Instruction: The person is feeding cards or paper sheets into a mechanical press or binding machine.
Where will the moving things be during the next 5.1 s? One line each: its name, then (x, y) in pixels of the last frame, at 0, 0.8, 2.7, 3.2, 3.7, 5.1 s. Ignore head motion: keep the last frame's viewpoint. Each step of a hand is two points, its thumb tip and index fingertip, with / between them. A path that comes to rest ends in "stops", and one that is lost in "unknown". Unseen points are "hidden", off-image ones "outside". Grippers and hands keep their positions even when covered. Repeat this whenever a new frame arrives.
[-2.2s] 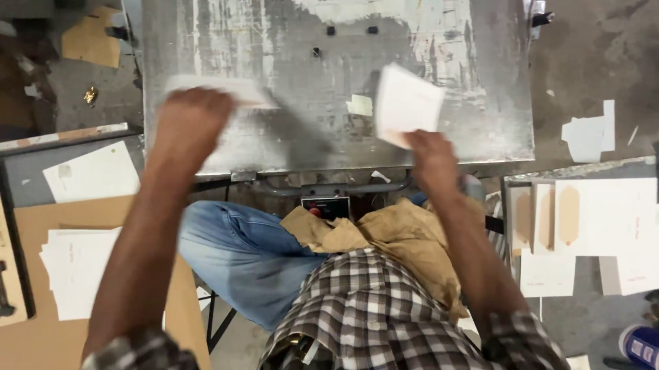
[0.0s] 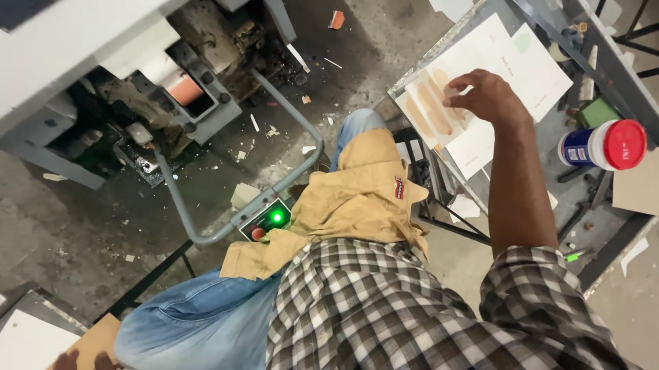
white card with tan label: hidden (161, 110) hidden hidden hidden outside
white card with tan label: (476, 60) (474, 65) hidden hidden hidden outside
white card with tan label: hidden hidden (492, 58) (492, 58) (476, 65) (194, 122)
left hand: (79, 342)/(59, 338) (210, 147)/(203, 128) unknown
right hand: (445, 103)/(453, 85) (464, 94)/(457, 87) (346, 65)/(356, 60) (451, 103)/(467, 83) (459, 104)/(459, 88) (255, 142)/(232, 140)

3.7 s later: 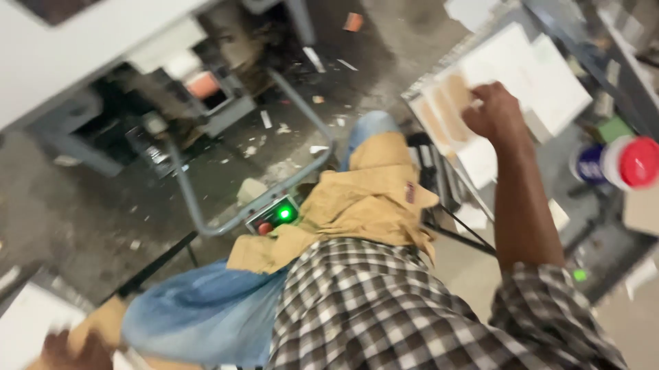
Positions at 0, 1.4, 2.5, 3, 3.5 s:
white card with tan label: (494, 70) (207, 106) hidden hidden hidden
left hand: (101, 317)/(79, 312) (67, 321)/(66, 317) unknown
right hand: (473, 108)/(475, 92) (266, 132)/(243, 128) (319, 55)/(327, 47) (468, 94)/(488, 74) (470, 101)/(467, 87)

